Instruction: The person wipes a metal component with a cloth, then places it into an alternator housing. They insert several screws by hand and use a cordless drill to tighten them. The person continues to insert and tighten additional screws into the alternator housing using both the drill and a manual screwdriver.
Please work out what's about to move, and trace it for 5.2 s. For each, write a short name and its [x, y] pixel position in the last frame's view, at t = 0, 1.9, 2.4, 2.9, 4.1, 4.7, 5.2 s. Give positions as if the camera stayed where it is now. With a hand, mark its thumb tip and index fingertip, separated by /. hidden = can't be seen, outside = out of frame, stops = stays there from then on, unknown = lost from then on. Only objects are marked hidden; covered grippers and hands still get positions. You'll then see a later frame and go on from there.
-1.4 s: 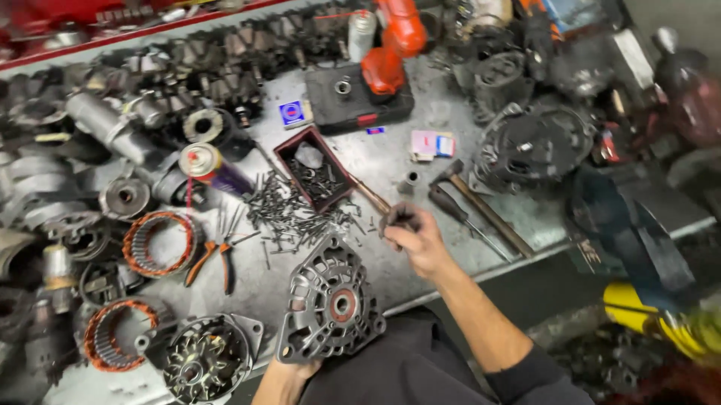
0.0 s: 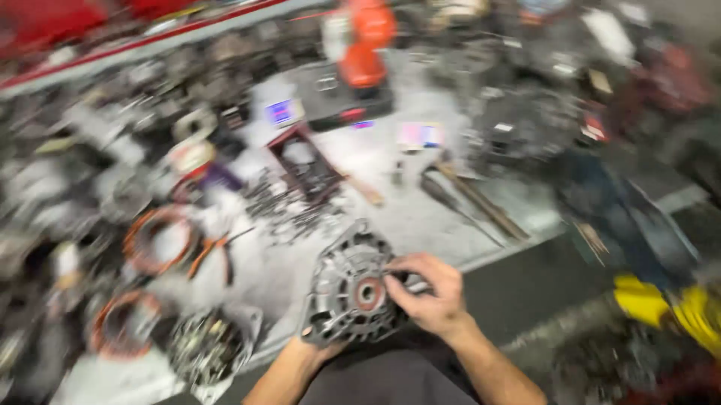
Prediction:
gray alternator housing with orange bearing: [356, 290] hidden hidden [283, 347] [277, 342] stops
orange cordless drill: [367, 39] [367, 39] [367, 39] [367, 39] [454, 282] [436, 284] [444, 282]
right hand: [389, 279]/[394, 268] [272, 210]/[273, 198] [271, 206]/[266, 203] [298, 119]/[321, 84] [411, 330]/[395, 310] [384, 336]/[371, 323] [380, 344]/[361, 329]

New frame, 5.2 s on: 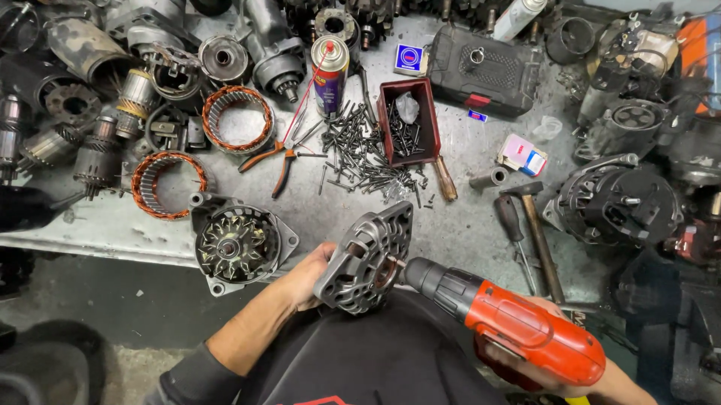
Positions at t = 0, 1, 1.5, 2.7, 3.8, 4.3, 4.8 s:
gray alternator housing with orange bearing: [365, 261] [366, 261] [365, 261] [375, 254] [372, 249] [356, 243] [348, 242]
orange cordless drill: [513, 323] [510, 332] [514, 318] [495, 347] [480, 336] [488, 310] [494, 317]
left hand: [356, 269]/[366, 266] [351, 268]/[359, 253] [358, 258]/[374, 251] [363, 240]/[382, 245] [360, 230]/[383, 241] [323, 215]/[365, 219] [307, 227]/[348, 216]
right hand: [490, 348]/[482, 323] [497, 327]/[479, 319] [489, 353]/[476, 326] [477, 362]/[466, 334] [471, 353]/[462, 327] [476, 344]/[468, 313] [480, 346]/[479, 313]

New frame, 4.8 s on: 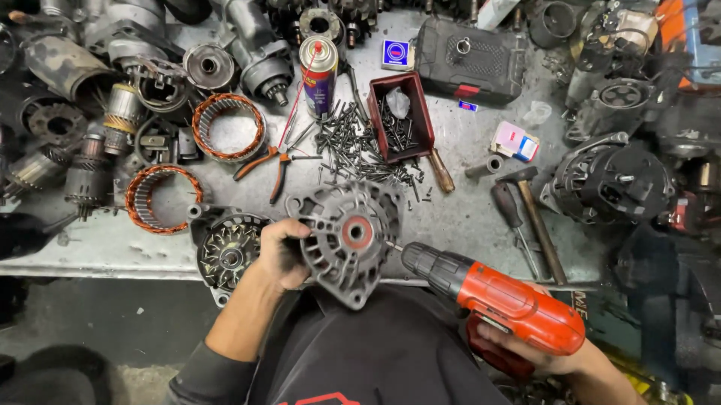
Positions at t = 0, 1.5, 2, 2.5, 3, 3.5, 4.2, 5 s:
gray alternator housing with orange bearing: [348, 240] [357, 266] [354, 272] [352, 281] [348, 283] [348, 274] [321, 241] [322, 237]
orange cordless drill: [500, 303] [501, 344] [485, 357] [475, 349] [473, 346] [502, 329] [548, 215] [534, 224]
left hand: [306, 228]/[347, 213] [337, 274]/[359, 241] [340, 290]/[355, 245] [332, 302]/[353, 263] [330, 303]/[351, 263] [325, 301]/[344, 256] [312, 267]/[316, 229] [310, 260]/[318, 229]
right hand: [486, 332]/[483, 300] [483, 364]/[479, 348] [493, 385]/[480, 339] [483, 375]/[465, 350] [493, 376]/[469, 344] [490, 354]/[473, 329] [515, 219]/[514, 213] [464, 267]/[477, 252]

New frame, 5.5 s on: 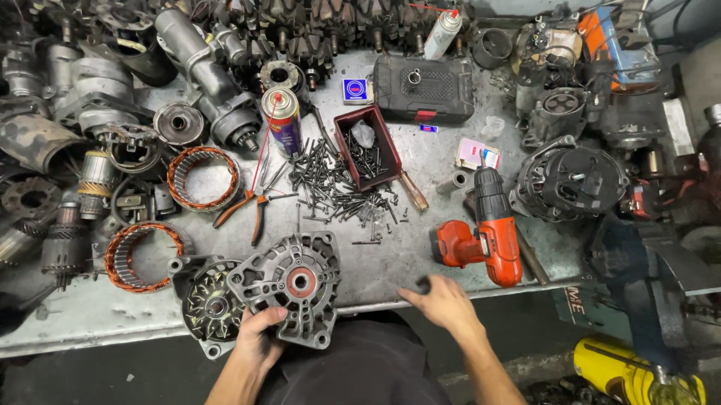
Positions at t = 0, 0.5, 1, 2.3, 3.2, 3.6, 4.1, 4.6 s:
gray alternator housing with orange bearing: [291, 287] [295, 301] [287, 306] [292, 311] [290, 314] [290, 308] stops
left hand: [282, 314]/[286, 279] [286, 331]/[289, 295] [281, 336]/[284, 302] [284, 339]/[288, 304] [282, 343]/[286, 307] [282, 336]/[286, 302] stops
right hand: [402, 293]/[423, 282] [374, 171]/[369, 162] [377, 167]/[376, 154] [399, 161]/[393, 157] [387, 170]/[389, 163] [385, 167]/[390, 162] [386, 168]/[388, 157] [382, 159]/[383, 154]

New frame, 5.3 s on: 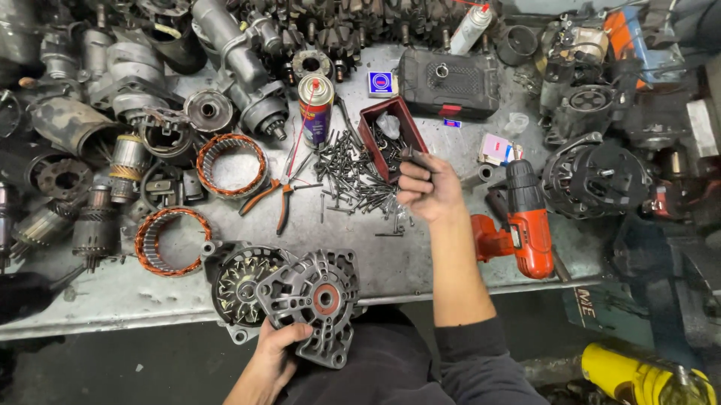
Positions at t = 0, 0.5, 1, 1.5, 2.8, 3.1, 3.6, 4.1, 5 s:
gray alternator housing with orange bearing: [313, 304] [325, 298] [348, 283] [376, 274] [360, 235] [353, 224] [358, 224] [364, 229] [368, 236]
orange cordless drill: [524, 230] [524, 230] [524, 230] [524, 230] [504, 241] [497, 285] [492, 284] [493, 278] [502, 302]
left hand: [308, 330]/[311, 297] [317, 324]/[324, 286] [341, 308]/[343, 270] [370, 304]/[367, 267] [365, 258]/[357, 227] [361, 254]/[348, 221] [365, 255]/[355, 218] [371, 259]/[362, 230] [370, 268]/[367, 230]
right hand: [420, 153]/[410, 154] [405, 222]/[403, 216] [373, 311]/[373, 298] [389, 308]/[402, 284] [482, 256]/[483, 245] [484, 315]/[480, 301] [485, 313]/[474, 292] [488, 307]/[480, 285] [492, 336]/[486, 322]

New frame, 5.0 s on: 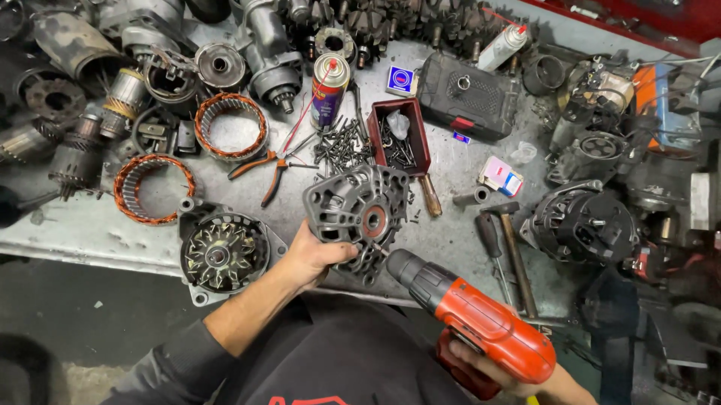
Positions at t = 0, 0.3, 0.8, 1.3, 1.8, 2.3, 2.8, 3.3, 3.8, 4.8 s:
gray alternator housing with orange bearing: [360, 220] [366, 224] [358, 225] [360, 227] [337, 229] [317, 252] [322, 264] [315, 256] [347, 273] [426, 278]
orange cordless drill: [475, 318] [485, 323] [477, 318] [471, 318] [549, 274] [555, 133] [527, 125] [529, 133] stops
wooden-handled screwdriver: [429, 194] [429, 194] [429, 194] [429, 194] [429, 194] [429, 194] [429, 194] [429, 194] [448, 185] [567, 375]
left hand: [354, 252]/[361, 215] [358, 262]/[365, 228] [354, 261]/[360, 229] [352, 263]/[360, 238] [335, 264]/[339, 222] [317, 286]/[305, 239] [323, 293]/[316, 255] [309, 285]/[307, 251] [343, 297]/[346, 266] [427, 279]/[408, 266]
right hand: [456, 350]/[454, 335] [473, 354]/[460, 318] [463, 358]/[453, 321] [460, 354]/[451, 315] [493, 318]/[492, 273] [534, 133]/[557, 127] [500, 121]/[536, 117] [463, 166]/[503, 161] [437, 208]/[461, 199] [568, 380]/[582, 369]

